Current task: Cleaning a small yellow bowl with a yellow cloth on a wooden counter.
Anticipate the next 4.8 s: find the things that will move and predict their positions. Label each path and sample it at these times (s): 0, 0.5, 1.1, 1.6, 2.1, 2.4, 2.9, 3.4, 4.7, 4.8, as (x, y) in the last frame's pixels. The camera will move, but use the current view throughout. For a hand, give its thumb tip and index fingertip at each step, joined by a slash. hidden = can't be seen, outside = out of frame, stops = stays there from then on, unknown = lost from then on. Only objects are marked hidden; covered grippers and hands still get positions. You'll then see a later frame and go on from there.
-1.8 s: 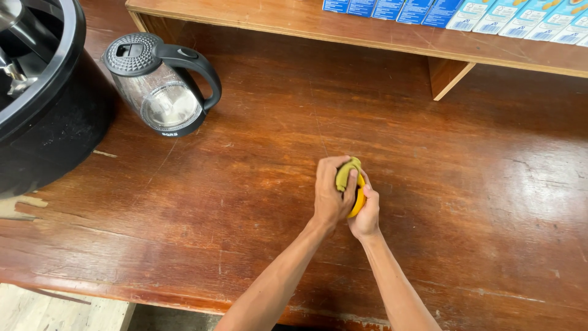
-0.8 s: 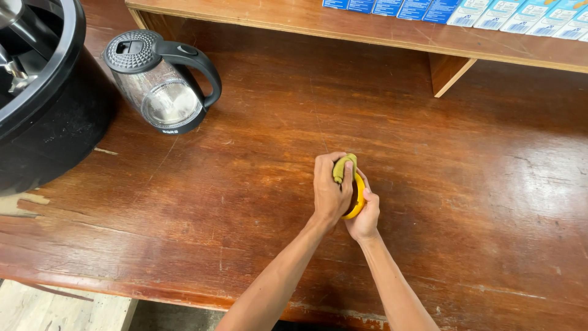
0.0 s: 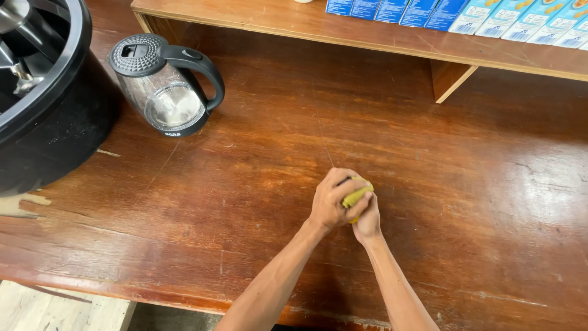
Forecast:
small yellow bowl: (356, 208) (357, 206) (353, 195) (357, 201) (358, 199) stops
yellow-green cloth: (356, 195) (354, 189) (344, 175) (347, 181) (345, 186) (349, 195) (352, 192) (347, 187) (341, 204) (342, 199)
left hand: (369, 195)/(367, 186) (366, 186)/(365, 176) (353, 172)/(350, 162) (357, 177)/(354, 169) (354, 191)/(350, 180) (362, 200)/(362, 192) (360, 195)/(356, 182) (353, 191)/(345, 180) (345, 206)/(346, 194) (344, 197)/(344, 185)
right hand: (367, 188)/(354, 180) (367, 188)/(352, 186) (367, 182)/(349, 169) (370, 190)/(352, 182) (375, 188)/(360, 176) (376, 188)/(357, 175) stops

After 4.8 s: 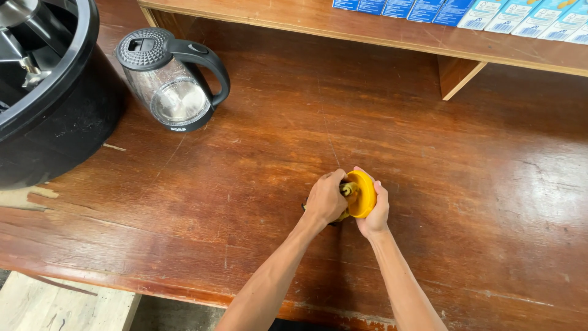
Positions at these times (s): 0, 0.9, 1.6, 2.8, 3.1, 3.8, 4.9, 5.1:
yellow-green cloth: (345, 197) (353, 190) (345, 186) (358, 198) (342, 178) (330, 176) (349, 183) (345, 176)
left hand: (348, 195)/(348, 183) (363, 186)/(359, 175) (349, 179)/(341, 158) (372, 196)/(370, 190) (350, 170)/(349, 166) (348, 176)/(339, 161) (359, 183)/(357, 170) (349, 170)/(349, 163)
right hand: (380, 181)/(360, 168) (384, 177)/(358, 171) (376, 175)/(355, 172) (367, 186)/(352, 172) (362, 185)/(350, 173) (363, 178)/(356, 174) (373, 179)/(365, 187) (378, 180)/(366, 183)

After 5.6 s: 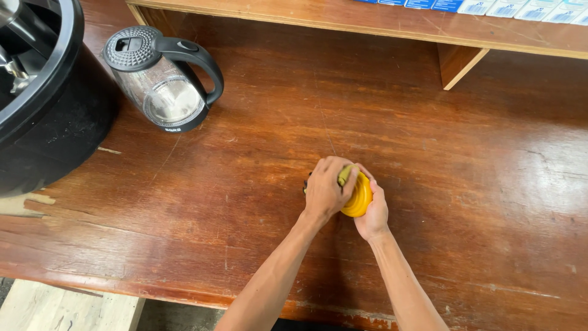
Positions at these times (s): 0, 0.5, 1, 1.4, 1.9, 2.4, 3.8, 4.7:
small yellow bowl: (356, 194) (355, 195) (355, 195) (360, 183) (370, 185) (359, 192) (353, 199) (351, 199)
yellow-green cloth: (344, 176) (343, 172) (338, 166) (363, 200) (343, 186) (333, 174) (340, 185) (332, 179)
left hand: (355, 170)/(352, 167) (352, 164)/(348, 160) (342, 160)/(341, 162) (378, 199)/(374, 189) (348, 181)/(347, 176) (339, 167)/(340, 164) (349, 180)/(347, 178) (340, 174)/(342, 171)
right hand: (373, 177)/(358, 166) (375, 176)/(353, 167) (372, 179)/(354, 165) (376, 177)/(360, 163) (398, 175)/(378, 158) (378, 180)/(359, 164) (361, 189)/(344, 179) (359, 189)/(342, 177)

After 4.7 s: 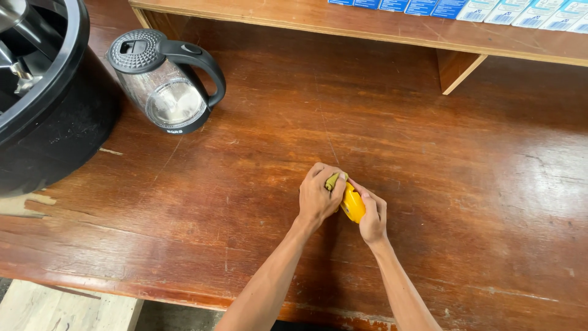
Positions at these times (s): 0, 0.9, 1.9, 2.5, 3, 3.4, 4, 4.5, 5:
small yellow bowl: (353, 202) (354, 202) (357, 206) (364, 195) (353, 206) stops
yellow-green cloth: (334, 182) (345, 193) (352, 196) (333, 186) (341, 188) (348, 189) (331, 184) (336, 193) (345, 184)
left hand: (341, 177)/(343, 174) (357, 191)/(355, 190) (364, 194)/(361, 188) (342, 178)/(343, 177) (351, 180)/(351, 178) (357, 186)/(357, 180) (345, 175)/(343, 174) (340, 169)/(346, 168) (353, 179)/(343, 165)
right hand: (361, 192)/(344, 180) (363, 190)/(348, 181) (372, 186)/(356, 175) (389, 186)/(372, 169) (371, 187)/(352, 175) (363, 193)/(352, 184) (377, 188)/(362, 181) (363, 190)/(356, 180) (366, 191)/(344, 184)

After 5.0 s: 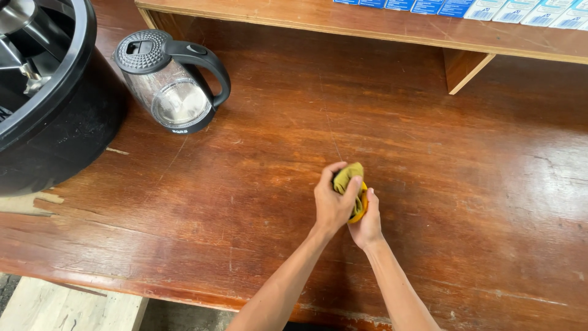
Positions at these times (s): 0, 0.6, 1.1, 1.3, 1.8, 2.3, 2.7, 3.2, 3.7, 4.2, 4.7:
yellow-green cloth: (348, 183) (360, 182) (347, 177) (351, 180) (356, 183) (358, 189) (352, 181) (350, 178) (348, 177) (360, 178) (381, 179)
left hand: (357, 178)/(346, 164) (369, 180)/(366, 169) (350, 171)/(350, 162) (359, 178)/(357, 168) (363, 179)/(363, 173) (368, 188)/(366, 180) (359, 179)/(358, 173) (355, 175)/(355, 168) (354, 175)/(353, 167) (366, 182)/(365, 168) (387, 186)/(381, 166)
right hand: (370, 190)/(348, 183) (373, 186)/(349, 182) (363, 190)/(349, 177) (367, 187)/(346, 178) (371, 190)/(350, 178) (373, 187)/(355, 177) (370, 190)/(355, 177) (372, 192)/(360, 176) (368, 186)/(350, 175) (377, 187)/(355, 179) (391, 178)/(374, 169)

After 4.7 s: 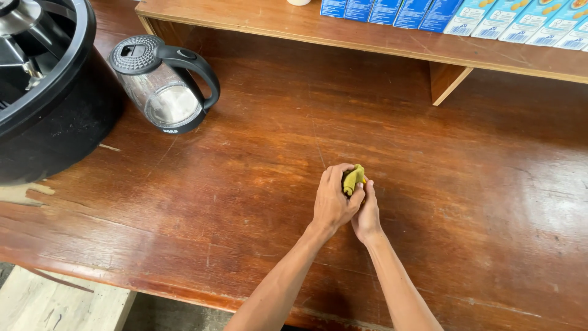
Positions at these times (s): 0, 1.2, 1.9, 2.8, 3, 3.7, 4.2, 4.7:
yellow-green cloth: (353, 180) (358, 164) (344, 157) (342, 147) (356, 155) (352, 152) (356, 147) (359, 149)
left hand: (359, 188)/(353, 167) (373, 170)/(356, 147) (356, 160)/(346, 139) (353, 148)/(338, 131) (368, 158)/(356, 137) (362, 153)/(351, 134) (367, 150)/(358, 132) (369, 152)/(361, 134)
right hand: (368, 180)/(354, 171) (376, 164)/(355, 158) (361, 164)/(349, 158) (369, 160)/(355, 152) (373, 158)/(353, 151) (375, 157)/(358, 152) (375, 157)/(365, 149) (377, 149)/(367, 139)

